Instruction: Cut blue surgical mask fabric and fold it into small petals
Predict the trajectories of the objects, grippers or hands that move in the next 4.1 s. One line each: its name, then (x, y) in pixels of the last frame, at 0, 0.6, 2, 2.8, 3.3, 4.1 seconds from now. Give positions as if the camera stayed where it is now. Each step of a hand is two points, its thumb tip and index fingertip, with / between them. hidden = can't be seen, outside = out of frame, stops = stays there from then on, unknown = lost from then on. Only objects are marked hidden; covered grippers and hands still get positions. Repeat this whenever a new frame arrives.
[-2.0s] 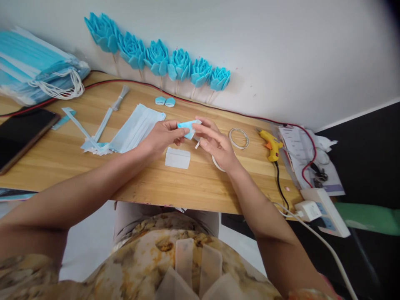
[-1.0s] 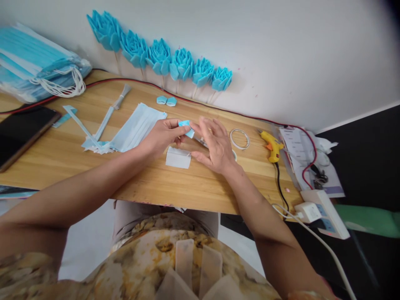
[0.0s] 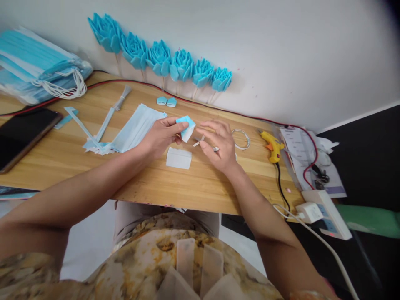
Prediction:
blue mask fabric petal: (187, 127) (188, 130) (187, 136) stops
right hand: (200, 142)/(192, 132) (199, 144)/(191, 130) (196, 149)/(186, 134) (202, 145)/(193, 135) (200, 147)/(189, 133) (197, 149)/(188, 137)

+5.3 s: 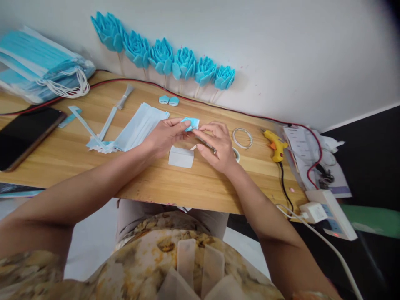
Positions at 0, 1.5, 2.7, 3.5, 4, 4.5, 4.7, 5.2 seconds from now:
blue mask fabric petal: (191, 124) (192, 126) (191, 135) (190, 129) (191, 126) (192, 127) (192, 127) (192, 130)
left hand: (196, 120)/(193, 127) (198, 124)/(194, 132) (198, 126)/(197, 134) (196, 122)/(192, 128) (197, 123)/(193, 130) (198, 123)/(194, 129) (199, 125)/(196, 130) (197, 131)/(198, 121)
right hand: (198, 144)/(189, 131) (194, 147)/(187, 134) (199, 147)/(191, 133) (201, 147)/(193, 136) (195, 150)/(185, 137) (196, 145)/(187, 134) (196, 145)/(188, 133) (211, 129)/(206, 116)

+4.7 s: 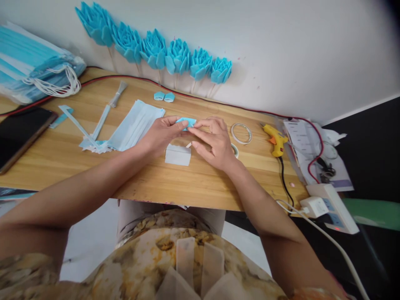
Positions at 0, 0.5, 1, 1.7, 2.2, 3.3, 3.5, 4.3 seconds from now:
blue mask fabric petal: (188, 123) (188, 127) (192, 129) (194, 127) (190, 126) (194, 136) (194, 136) (190, 129)
left hand: (194, 121)/(192, 127) (193, 128)/(194, 118) (193, 130)/(193, 113) (199, 137)/(193, 135) (193, 129)/(186, 134) (198, 141)/(190, 147) (197, 142)/(190, 146) (194, 133)/(189, 136)
right hand: (193, 142)/(184, 130) (207, 124)/(202, 111) (194, 132)/(196, 116) (199, 128)/(200, 114) (207, 122)/(199, 115) (196, 128)/(193, 123) (197, 128)/(193, 124) (194, 135)/(192, 119)

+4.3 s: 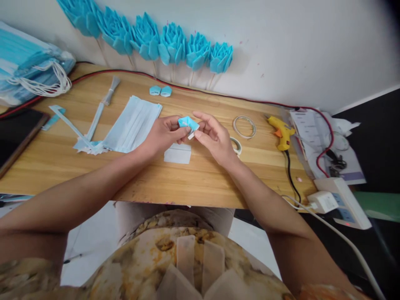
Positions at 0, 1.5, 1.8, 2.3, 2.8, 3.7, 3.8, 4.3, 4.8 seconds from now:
right hand: (193, 132)/(190, 114) (192, 133)/(191, 115) (191, 132)/(191, 115) (192, 131)/(190, 115) (201, 126)/(195, 128) (195, 132)/(191, 135) (195, 132)/(191, 133) (203, 125)/(194, 116) (194, 130)/(192, 113)

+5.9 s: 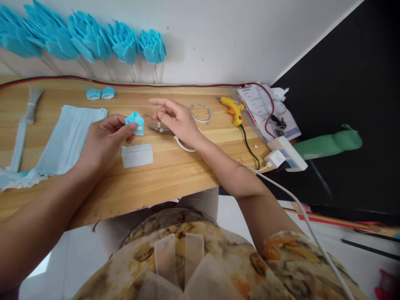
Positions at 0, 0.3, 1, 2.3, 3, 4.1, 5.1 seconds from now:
blue mask fabric petal: (135, 122) (132, 121) (132, 121) (139, 130) (139, 131) (146, 129) (146, 123)
left hand: (140, 123)/(135, 131) (140, 122)/(134, 125) (137, 122)/(134, 121) (143, 128)/(139, 138) (145, 128)/(141, 138) (147, 134)/(142, 139) (143, 127)/(138, 133)
right hand: (157, 114)/(146, 102) (179, 89)/(173, 81) (161, 128)/(160, 131) (155, 125)/(150, 130) (152, 128)/(149, 132) (150, 124)/(144, 112) (155, 121)/(147, 107)

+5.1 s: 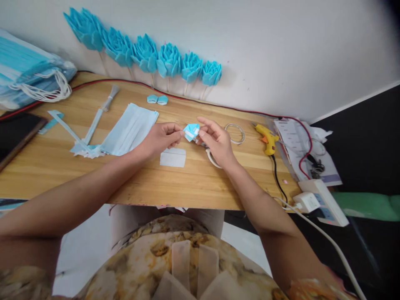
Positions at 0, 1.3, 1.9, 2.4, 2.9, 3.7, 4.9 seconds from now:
blue mask fabric petal: (192, 132) (173, 103) stops
white and blue mask fabric rectangle: (173, 157) (173, 157) (173, 157) (173, 150) (189, 126) (181, 129) (184, 121)
left hand: (188, 134)/(182, 138) (192, 140)/(188, 147) (160, 101)/(163, 114) (168, 108)/(168, 118) (190, 128)/(189, 118) (184, 127)/(184, 118) (183, 125)/(185, 123)
right hand: (199, 131)/(195, 118) (177, 101)/(176, 95) (182, 112)/(182, 117) (181, 152)/(181, 154) (190, 126)/(191, 129) (188, 132)/(189, 118) (193, 131)/(193, 132)

